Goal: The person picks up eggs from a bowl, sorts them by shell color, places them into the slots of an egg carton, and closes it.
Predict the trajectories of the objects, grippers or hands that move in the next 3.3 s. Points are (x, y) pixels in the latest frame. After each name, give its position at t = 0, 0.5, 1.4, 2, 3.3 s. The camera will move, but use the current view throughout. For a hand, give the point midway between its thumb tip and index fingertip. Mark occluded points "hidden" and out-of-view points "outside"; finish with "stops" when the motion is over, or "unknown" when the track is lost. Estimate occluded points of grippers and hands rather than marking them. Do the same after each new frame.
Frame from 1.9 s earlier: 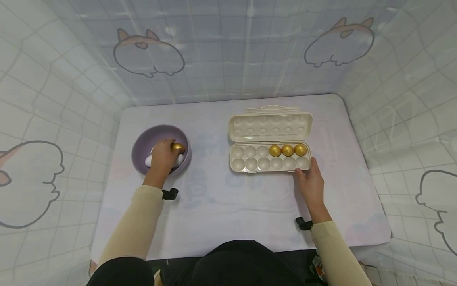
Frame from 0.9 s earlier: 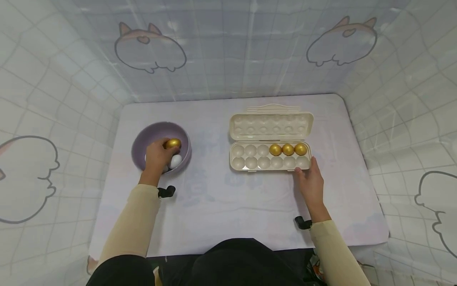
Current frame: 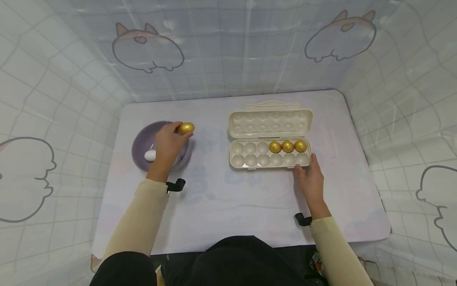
gold egg: (186, 129) (205, 127) (230, 126) (244, 129) (261, 143)
left hand: (180, 128) (200, 127) (226, 127) (240, 132) (255, 145)

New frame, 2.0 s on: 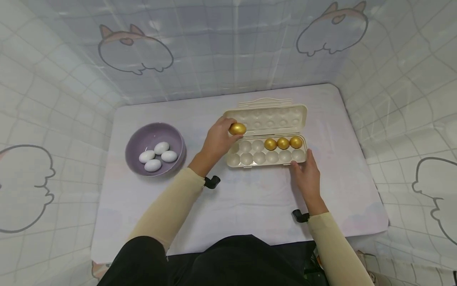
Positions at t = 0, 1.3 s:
gold egg: (238, 129) (256, 142)
left hand: (234, 131) (250, 144)

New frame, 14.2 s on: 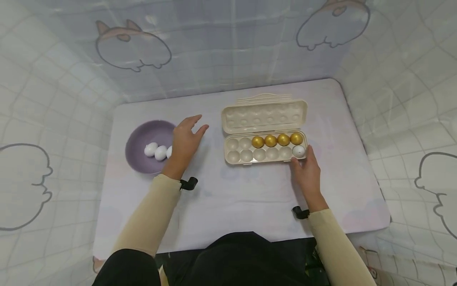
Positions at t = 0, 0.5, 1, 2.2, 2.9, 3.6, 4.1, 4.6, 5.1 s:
white egg: (170, 152) (170, 152) (173, 151) (171, 150) (169, 139) (183, 130) (207, 127) (232, 126) (249, 129)

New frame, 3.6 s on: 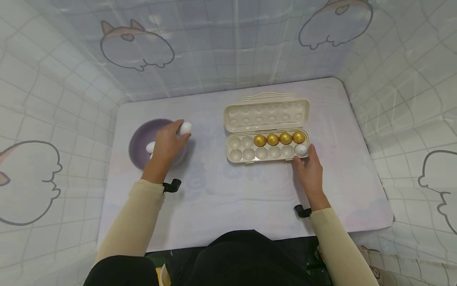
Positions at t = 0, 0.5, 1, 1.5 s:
white egg: (186, 129) (210, 126) (234, 125) (251, 128)
left hand: (179, 127) (203, 125) (228, 126) (244, 128)

